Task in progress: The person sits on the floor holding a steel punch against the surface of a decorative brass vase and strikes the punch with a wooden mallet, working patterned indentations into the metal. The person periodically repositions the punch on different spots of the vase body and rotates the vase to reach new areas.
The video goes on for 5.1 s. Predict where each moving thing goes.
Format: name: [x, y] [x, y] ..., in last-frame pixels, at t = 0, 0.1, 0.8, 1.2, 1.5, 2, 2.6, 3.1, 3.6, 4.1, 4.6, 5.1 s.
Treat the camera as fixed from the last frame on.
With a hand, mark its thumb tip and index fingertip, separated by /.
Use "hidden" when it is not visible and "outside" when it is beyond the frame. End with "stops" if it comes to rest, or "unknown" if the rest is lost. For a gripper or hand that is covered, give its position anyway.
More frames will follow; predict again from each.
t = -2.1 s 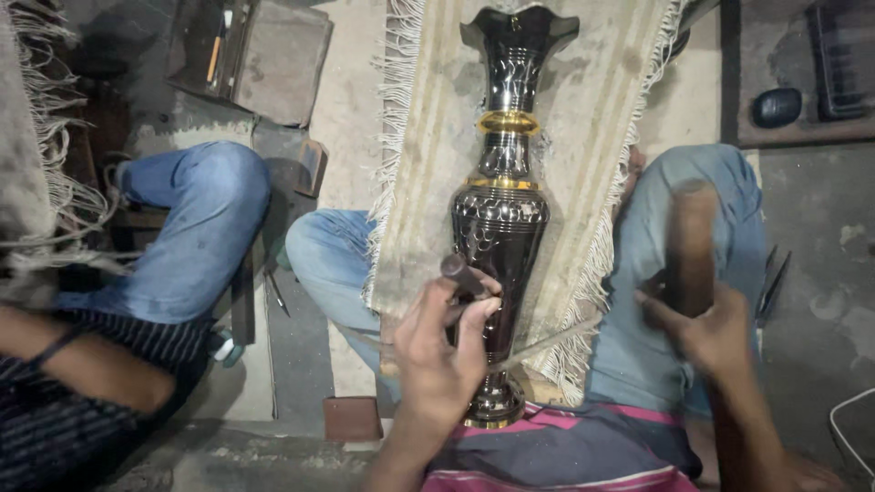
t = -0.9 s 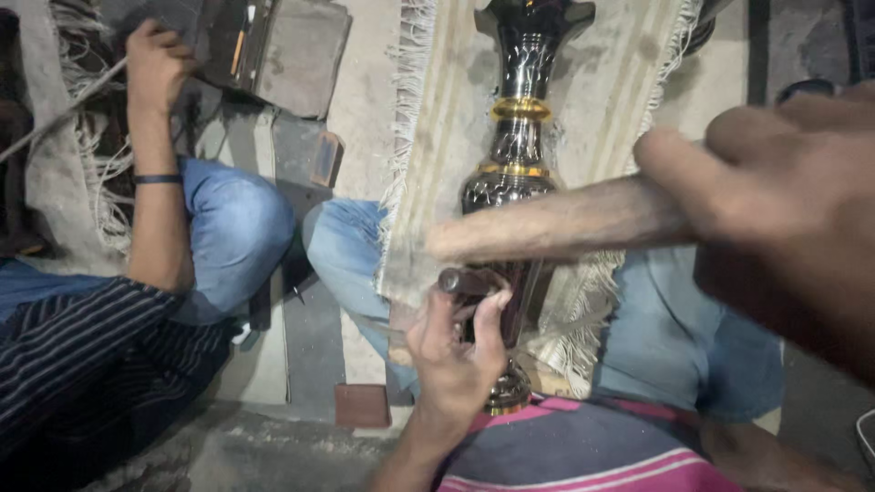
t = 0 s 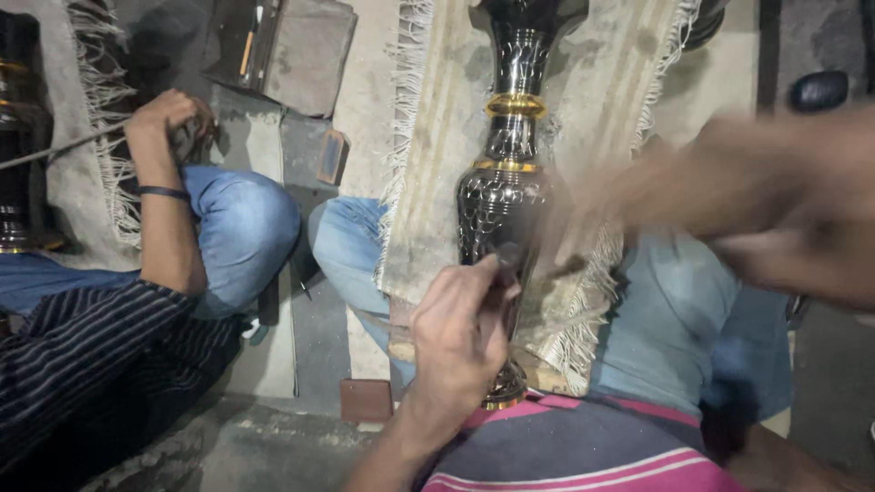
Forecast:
steel punch: [507, 268] [518, 269] [584, 302] [512, 258] [482, 276] [478, 288] [473, 303] [526, 269] [555, 281] [553, 285] [583, 330] [495, 277]
wooden mallet stick: [670, 198] [659, 212] [733, 329] [733, 296] [776, 237] [555, 240] [615, 226] [641, 216] [782, 249] [698, 282] [743, 345] [721, 271]
left hand: [500, 291]/[499, 257] [495, 297]/[506, 255] [517, 315]/[571, 288] [521, 285]/[535, 239] [494, 301]/[486, 272] [490, 295]/[474, 292] [493, 304]/[482, 285] [493, 310]/[509, 263] [513, 310]/[542, 271] [516, 311]/[542, 275] [510, 328]/[576, 309] [496, 304]/[490, 270]
right hand: [730, 247]/[696, 188] [690, 225]/[696, 184] [679, 325]/[705, 303] [687, 317]/[709, 300] [700, 265]/[713, 211] [657, 246]/[616, 178] [678, 264]/[645, 204] [687, 257]/[668, 205] [685, 270]/[713, 243] [682, 294]/[696, 263] [667, 308]/[690, 304] [670, 308]/[685, 293]

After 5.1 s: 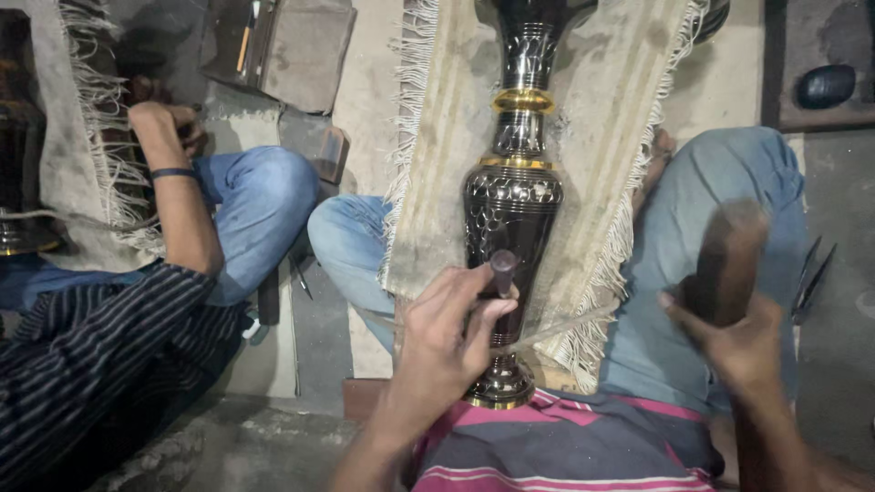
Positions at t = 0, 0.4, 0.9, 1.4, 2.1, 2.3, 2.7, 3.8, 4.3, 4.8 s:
steel punch: [500, 275] [516, 273] hidden hidden hidden [516, 286] [560, 292] [523, 270] [540, 276] [527, 283]
wooden mallet stick: [725, 267] [680, 195] [609, 228] [593, 252] [628, 238] [718, 222] [808, 243] [749, 285] [808, 179] [795, 184]
left hand: [501, 302]/[496, 269] [504, 303]/[502, 265] [499, 305]/[502, 270] [497, 304]/[489, 292] [500, 309]/[495, 293] [499, 318]/[504, 285] [508, 327]/[543, 282] [512, 303]/[516, 259] [519, 307]/[527, 266] [503, 311]/[513, 274]
right hand: [673, 304]/[688, 289] [714, 248]/[718, 190] [668, 257]/[651, 188] [688, 275]/[658, 183] [700, 259]/[676, 210] [695, 262]/[684, 223] [693, 265]/[718, 245] [698, 304]/[714, 285] [700, 233]/[725, 190] [677, 254]/[669, 216]

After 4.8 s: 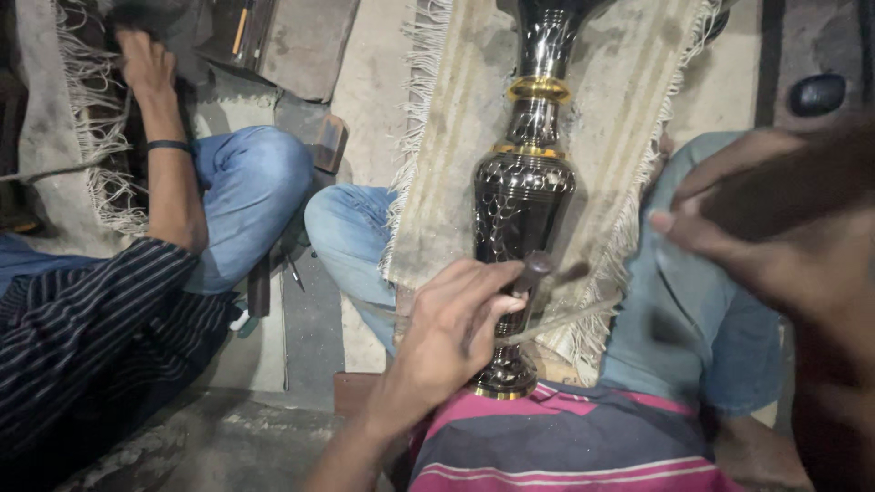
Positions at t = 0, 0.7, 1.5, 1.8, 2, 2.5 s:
steel punch: [529, 276] [520, 276] [510, 277] [505, 281] [507, 296] [567, 297]
wooden mallet stick: [793, 184] [535, 279] [619, 201] [654, 208] [638, 245] [808, 244]
left hand: [504, 303]/[516, 267] [489, 329]/[489, 303] [508, 306]/[498, 274] [511, 303]/[504, 273] [508, 310]/[504, 285] [516, 324]/[550, 284]
right hand: [676, 251]/[670, 213] [630, 263]/[598, 206] [701, 237]/[686, 181] [685, 240]/[685, 197] [685, 258]/[657, 206] [722, 300]/[704, 258]

